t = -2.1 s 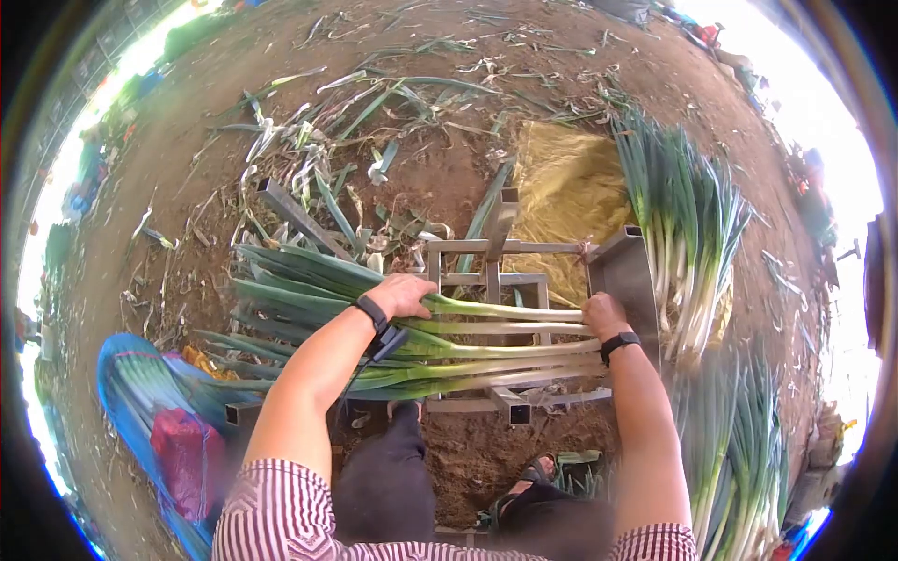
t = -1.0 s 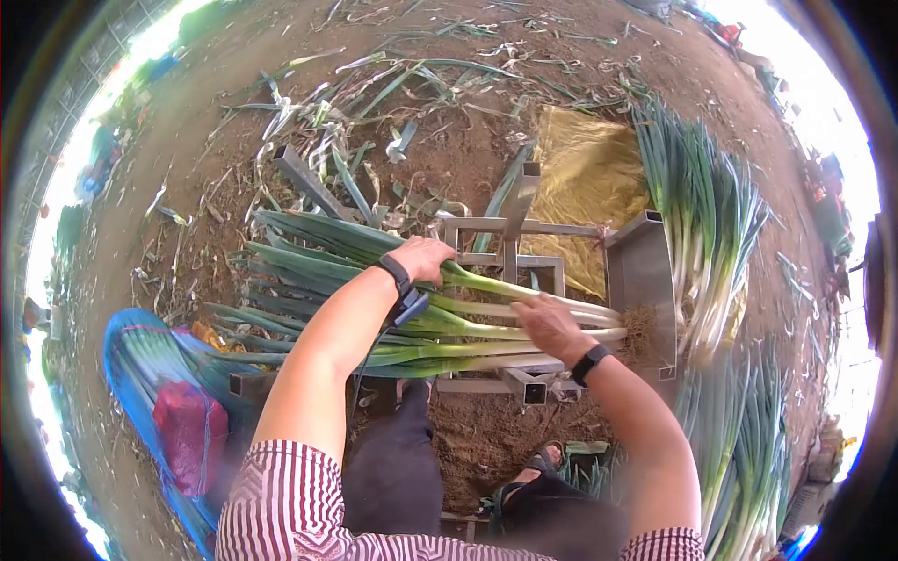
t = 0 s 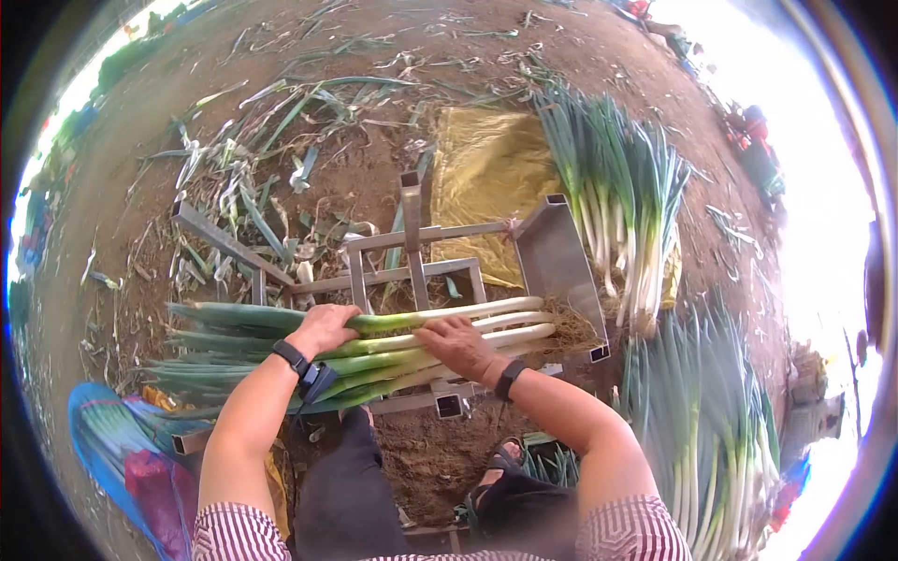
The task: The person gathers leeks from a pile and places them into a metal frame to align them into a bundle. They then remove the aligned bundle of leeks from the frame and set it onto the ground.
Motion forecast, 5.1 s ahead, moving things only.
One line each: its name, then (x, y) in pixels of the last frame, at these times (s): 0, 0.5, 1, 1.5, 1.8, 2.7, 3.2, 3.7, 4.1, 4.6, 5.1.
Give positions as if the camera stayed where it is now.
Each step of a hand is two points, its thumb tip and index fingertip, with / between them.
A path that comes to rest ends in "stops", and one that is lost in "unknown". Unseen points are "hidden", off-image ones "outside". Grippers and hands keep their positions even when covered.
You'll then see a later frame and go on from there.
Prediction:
leek with narrow green leaves: hidden hidden hidden hidden hidden hidden hidden hidden (727, 442) (702, 457) (723, 425)
left hand: (356, 335)/(358, 315) (356, 328)/(358, 306) (355, 323)/(358, 302) (353, 337)/(361, 318) (352, 336)/(362, 317) (369, 347)/(363, 318) (371, 350)/(359, 321) (366, 344)/(356, 320) (361, 336)/(352, 315) (358, 334)/(351, 313) (365, 342)/(355, 318)
right hand: (429, 352)/(421, 332) (448, 339)/(460, 326) (449, 335)/(462, 315) (461, 349)/(461, 331) (481, 330)/(481, 309) (481, 331)/(482, 304) (483, 332)/(482, 305) (482, 320)/(484, 304) (606, 442)/(594, 435) (686, 471)/(692, 472) (714, 456)/(710, 466)

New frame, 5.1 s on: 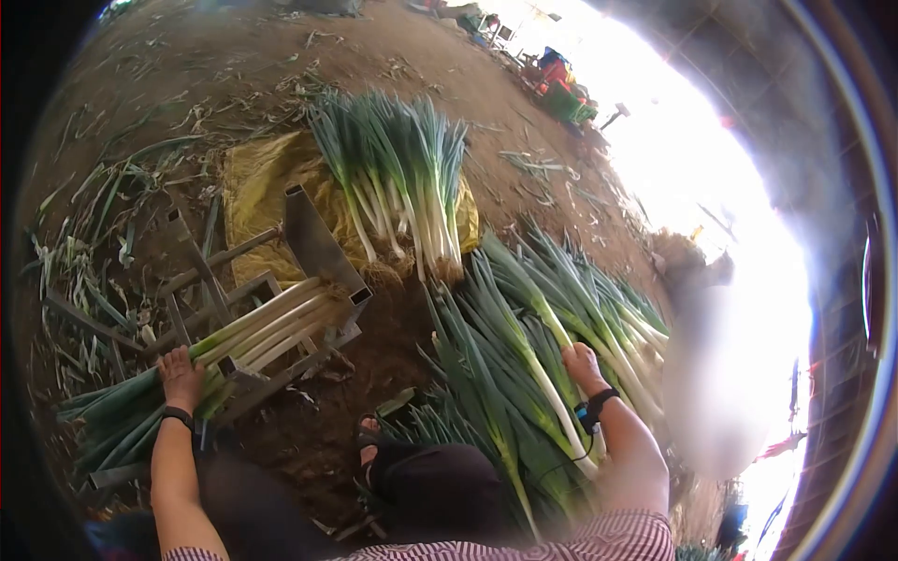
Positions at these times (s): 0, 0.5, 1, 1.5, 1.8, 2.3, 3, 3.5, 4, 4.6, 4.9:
leek with narrow green leaves: (547, 316) (277, 111) (152, 319) (173, 343) (182, 346) (189, 345) stops
leek with splayed leaves: hidden hidden hidden hidden hidden hidden (573, 307) (605, 328) (602, 303) (124, 184) (102, 295)
right hand: (562, 348)/(566, 359) (383, 245)/(375, 215) (214, 300)/(197, 290) (227, 318)/(216, 315) (227, 319)/(220, 318) (224, 323)/(220, 322) (370, 287)/(366, 279) (624, 371)/(628, 365) (618, 349)/(617, 359) (275, 230)/(277, 233) (193, 285)/(200, 287)

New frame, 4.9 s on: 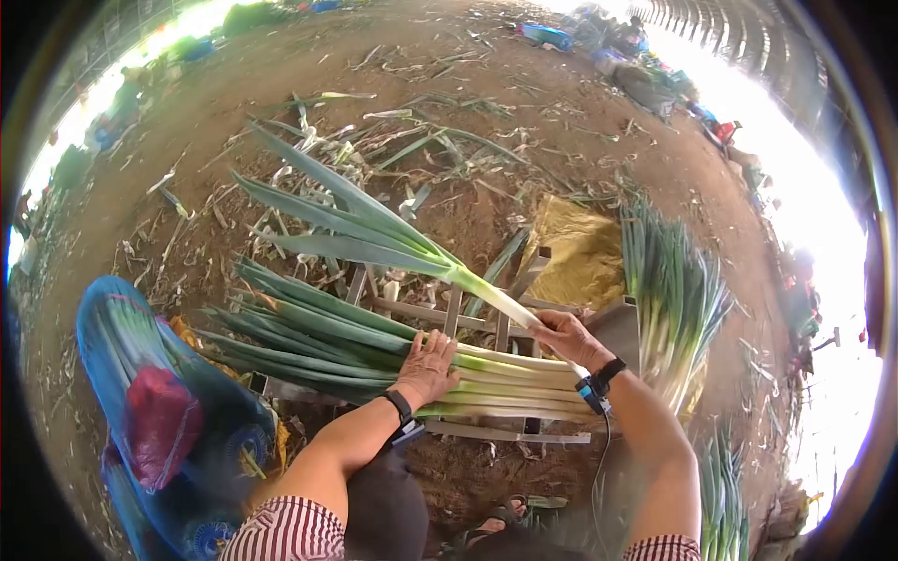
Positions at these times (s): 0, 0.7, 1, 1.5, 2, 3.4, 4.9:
leek with splayed leaves: (456, 273) (427, 299) (433, 301) (444, 294) (451, 298) stops
long slender leek: hidden hidden hidden hidden hidden (730, 486) (421, 320)
right hand: (529, 328)/(527, 330) (488, 330)/(493, 332) (498, 332)/(504, 337) (516, 322)/(522, 307) (562, 421)/(556, 410) (684, 550)/(672, 550) (484, 347)/(483, 336)

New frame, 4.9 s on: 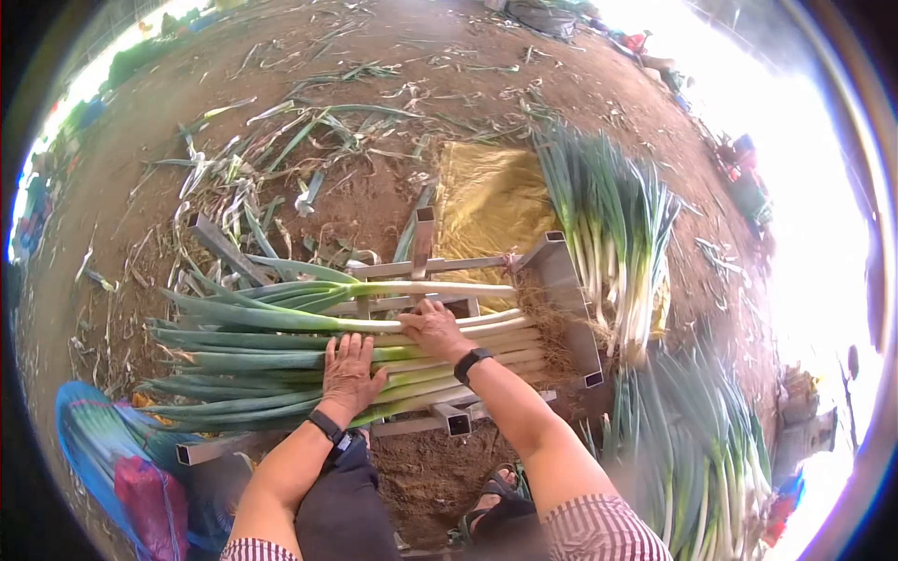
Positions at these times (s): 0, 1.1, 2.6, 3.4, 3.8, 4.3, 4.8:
leek with splayed leaves: (354, 289) (354, 289) (354, 289) (355, 290) (357, 279) (347, 291) (358, 270)
long slender leek: (331, 324) (340, 327) (348, 336) (354, 332) stops
left hand: (383, 372)/(369, 337) (384, 372)/(368, 338) (380, 339)/(379, 329) stops
right hand: (405, 332)/(401, 320) (422, 330)/(419, 322) (424, 332)/(421, 324) (440, 298)/(442, 283) (448, 279)/(448, 266) (439, 294)/(453, 290) (492, 283)/(491, 261)

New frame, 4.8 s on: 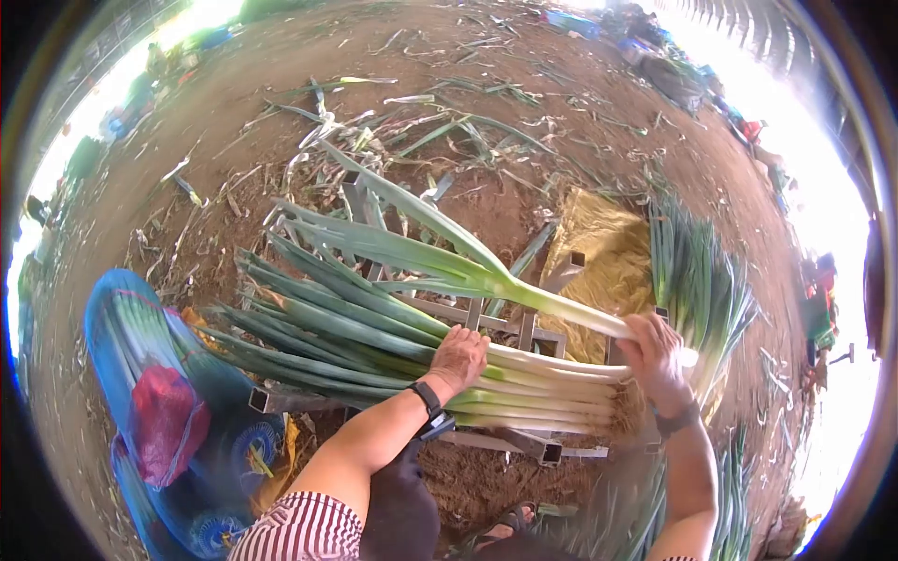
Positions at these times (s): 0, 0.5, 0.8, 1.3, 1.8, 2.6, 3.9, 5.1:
leek with splayed leaves: (508, 288) (486, 358) (503, 354) (495, 307) (476, 305) (452, 295) (487, 312) (487, 312)
left hand: (482, 357)/(485, 342) (484, 356)/(483, 343) (479, 360)/(477, 354) (482, 355)/(484, 340) (483, 355)/(488, 340) (482, 357)/(480, 348) (470, 348)/(480, 334) (457, 333)/(464, 326)
right hand: (621, 340)/(629, 321) (607, 394)/(613, 377) (603, 392)/(609, 375) (580, 327)/(579, 318) (556, 331)/(558, 317) (450, 296)/(448, 268) (743, 502)/(735, 508) (726, 560)/(736, 558)

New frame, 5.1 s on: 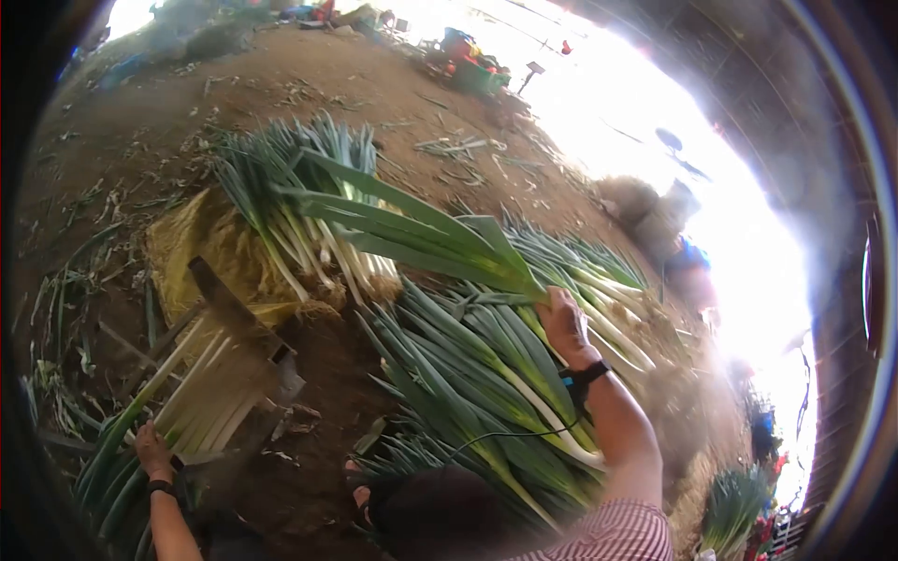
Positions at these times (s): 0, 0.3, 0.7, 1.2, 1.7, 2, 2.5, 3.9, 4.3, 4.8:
thick leek with broad leaves: (533, 290) (417, 231) hidden hidden (122, 423) (132, 421) (142, 407) (131, 409) (130, 410) (134, 424)
right hand: (535, 306)/(545, 292) (428, 264)/(439, 239) unknown

